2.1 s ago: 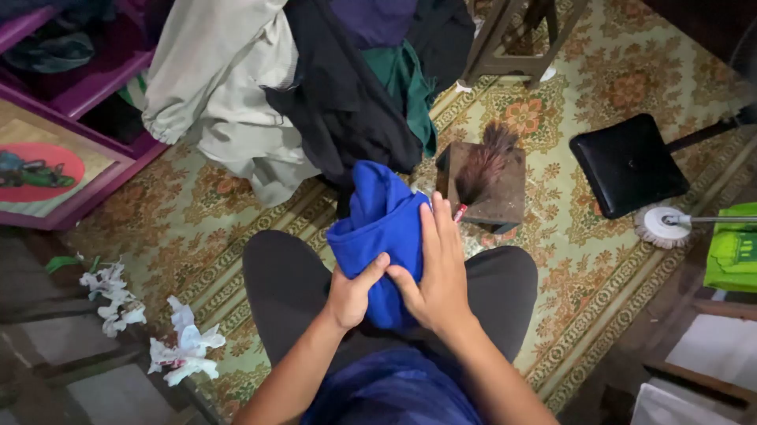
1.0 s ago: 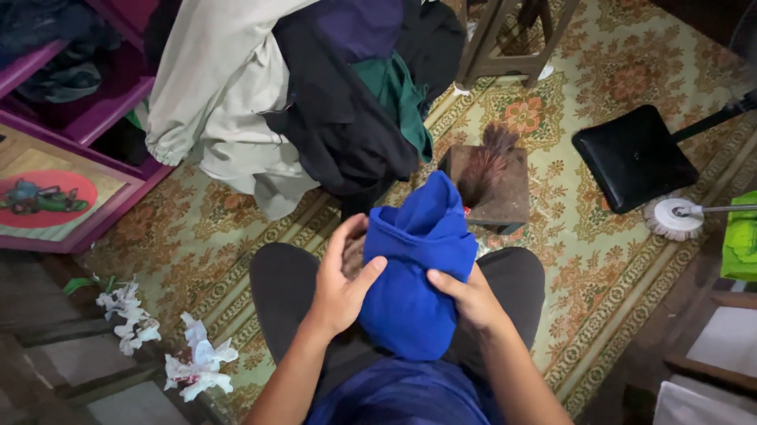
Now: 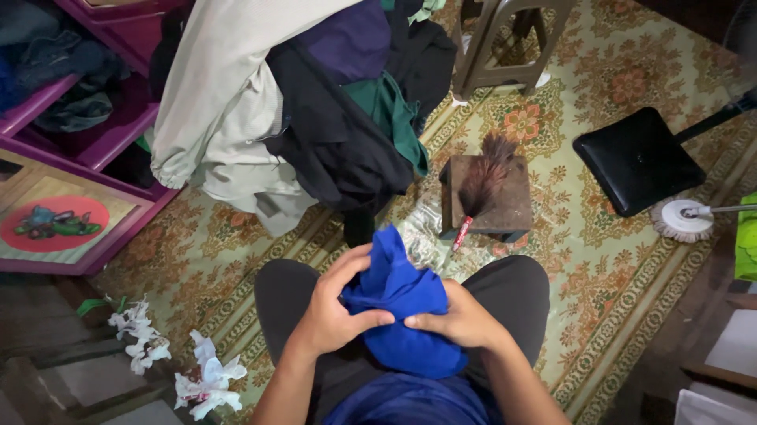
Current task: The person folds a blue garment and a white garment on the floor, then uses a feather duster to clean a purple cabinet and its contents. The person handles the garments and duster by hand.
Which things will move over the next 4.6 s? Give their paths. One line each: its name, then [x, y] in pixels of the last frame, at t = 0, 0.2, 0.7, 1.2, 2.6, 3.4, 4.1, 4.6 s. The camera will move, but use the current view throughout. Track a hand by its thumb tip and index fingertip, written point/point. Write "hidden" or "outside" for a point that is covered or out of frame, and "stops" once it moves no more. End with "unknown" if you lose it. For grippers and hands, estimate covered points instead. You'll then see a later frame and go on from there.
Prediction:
royal blue garment: [405, 307] [405, 310] [404, 307] [405, 307] [409, 314] [408, 297] [376, 259] [406, 311]
left hand: [394, 318]/[380, 261] [369, 279]/[362, 282] [362, 267]/[368, 259] [398, 310]/[380, 271] [353, 263]/[373, 234] [357, 293]/[378, 269] [373, 255]/[362, 252] [386, 302]/[380, 270]
right hand: [408, 322]/[401, 299] [406, 324]/[398, 298] [403, 320]/[397, 295] [403, 318]/[398, 300] [420, 318]/[413, 292] [415, 280]/[431, 273] [366, 314]/[364, 264] [429, 331]/[419, 275]

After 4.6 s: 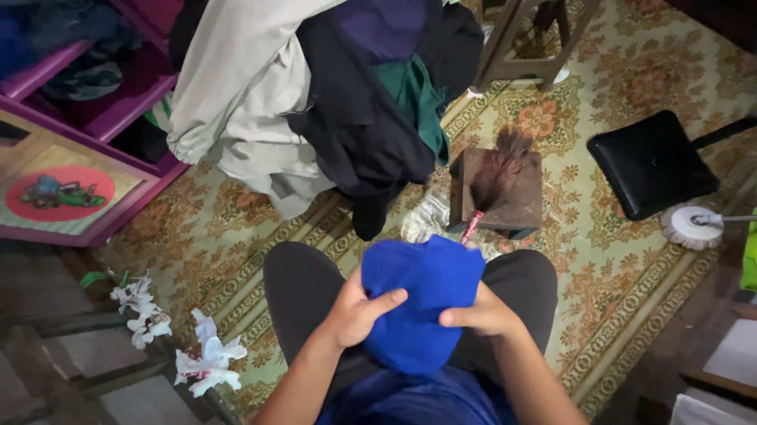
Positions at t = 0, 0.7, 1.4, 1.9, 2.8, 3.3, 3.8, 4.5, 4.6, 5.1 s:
royal blue garment: [421, 300] [447, 246] [445, 248] [444, 224] [431, 232] [419, 238] [400, 236] [400, 233] [395, 235] [393, 234]
left hand: [402, 291]/[397, 258] [447, 310]/[445, 264] [397, 255]/[389, 235] [367, 236]/[380, 222] [374, 266]/[411, 235] [347, 260]/[378, 238] [376, 248]/[405, 230] [374, 267]/[400, 229] [364, 256]/[383, 232] [392, 251]/[393, 236]
right hand: [443, 321]/[434, 265] [473, 261]/[462, 239] [509, 264]/[485, 238] [502, 244]/[486, 224] [498, 252]/[475, 229] [484, 254]/[460, 232] [450, 264]/[452, 238] [434, 276]/[443, 249] [424, 282]/[436, 250] [414, 303]/[436, 249]

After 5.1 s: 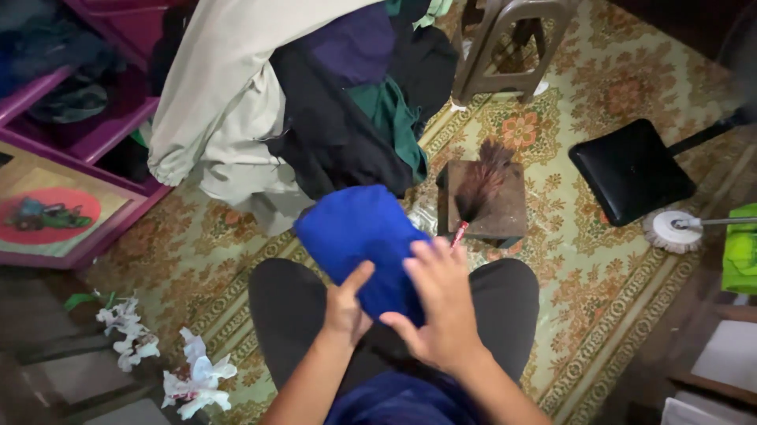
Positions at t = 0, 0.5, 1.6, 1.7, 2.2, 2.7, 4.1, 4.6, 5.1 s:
royal blue garment: [368, 248] [370, 289] [410, 261] [408, 266] [411, 260] [416, 265] [400, 326] [397, 327] [402, 316]
left hand: [369, 265]/[371, 249] [384, 294]/[374, 265] [372, 284]/[361, 278] [370, 280]/[362, 285] [442, 328]/[438, 278] [442, 331]/[439, 274] [382, 277]/[369, 267] [371, 269]/[350, 276] [382, 286]/[381, 236]
right hand: [385, 317]/[406, 262] [376, 294]/[381, 237] [425, 269]/[427, 253] [423, 272]/[424, 253] [421, 279]/[422, 259] [419, 288]/[425, 255] [393, 328]/[385, 300] [389, 328]/[380, 296] [409, 314]/[399, 283]

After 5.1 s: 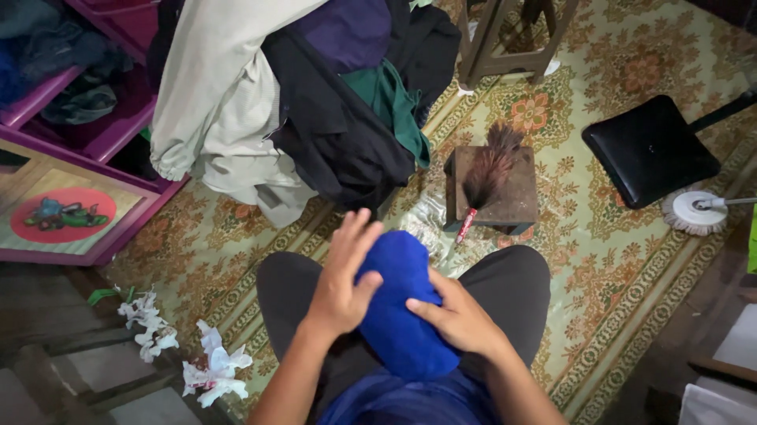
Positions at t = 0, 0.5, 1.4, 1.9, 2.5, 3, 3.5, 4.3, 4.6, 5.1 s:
royal blue garment: [402, 305] [412, 286] [398, 291] [387, 264] [383, 278] [385, 289] [400, 271] [435, 244] [453, 231] [448, 237]
left hand: [378, 276]/[379, 225] [354, 257]/[381, 241] [381, 302]/[378, 266] [401, 272]/[392, 260] [397, 279]/[384, 266] [380, 295]/[380, 268] [392, 288]/[372, 250] [340, 307]/[380, 268] [384, 289]/[385, 278] [381, 306]/[381, 285]
right hand: [408, 303]/[399, 272] [439, 260]/[432, 270] [423, 267]/[416, 273] [390, 283]/[402, 246] [408, 274]/[427, 229] [417, 281]/[415, 234] [413, 271]/[419, 248] [466, 244]/[471, 233] [499, 231]/[484, 226] [502, 230]/[478, 228]

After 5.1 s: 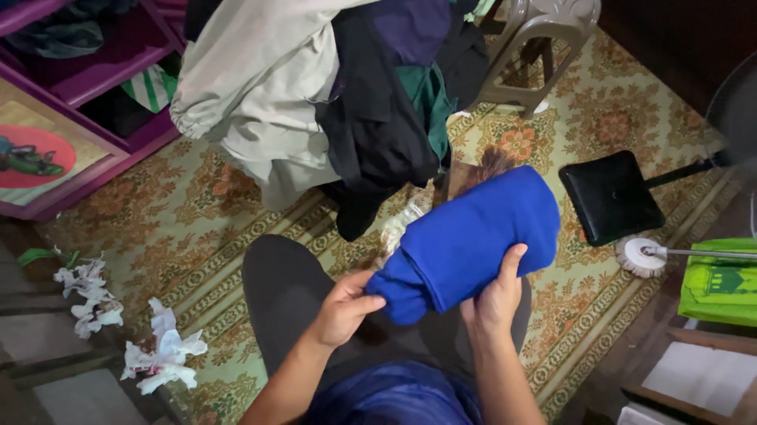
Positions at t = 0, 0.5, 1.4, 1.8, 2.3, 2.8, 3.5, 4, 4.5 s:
royal blue garment: [468, 242] [457, 241] [463, 238] [452, 241] [466, 237] [450, 240] [464, 234] [408, 254] [400, 256]
left hand: [387, 301]/[389, 281] [378, 271]/[362, 264] [384, 274]/[384, 265] [381, 268]/[375, 266] [376, 273]/[376, 263] [362, 262]/[368, 245] [383, 260]/[384, 245] [384, 284]/[370, 258] [361, 293]/[356, 258]
right hand: [526, 242]/[501, 237] [504, 247]/[485, 240] [501, 259]/[498, 238] [496, 257]/[476, 242] [514, 256]/[499, 247] [505, 249]/[482, 237] [508, 256]/[482, 235] [438, 252]/[430, 251] [423, 268]/[426, 246]

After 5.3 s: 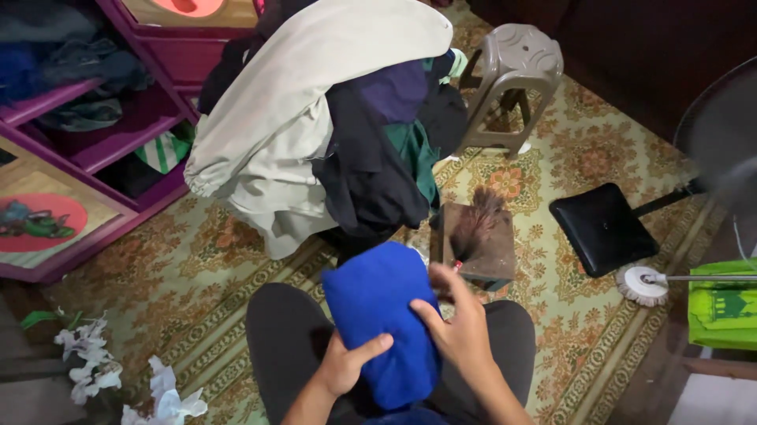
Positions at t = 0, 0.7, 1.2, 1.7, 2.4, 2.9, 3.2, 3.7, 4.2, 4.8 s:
royal blue garment: [386, 319] [346, 289] [340, 300] [355, 300] [397, 323] [425, 292] [418, 288] [403, 298] [389, 309] [381, 356]
left hand: [387, 340]/[381, 310] [360, 308]/[348, 281] [360, 315]/[350, 296] [367, 322]/[360, 303] [400, 342]/[394, 306] [377, 321]/[373, 280] [383, 327]/[362, 290] [373, 319]/[349, 290] [375, 317]/[354, 299] [339, 331]/[335, 298]
right hand: [412, 302]/[431, 264] [366, 329]/[371, 272] [352, 324]/[358, 269] [349, 360]/[337, 315] [420, 304]/[421, 253] [456, 280]/[453, 263] [451, 290]/[447, 273] [486, 273]/[476, 251] [370, 374]/[369, 317] [401, 353]/[397, 297]

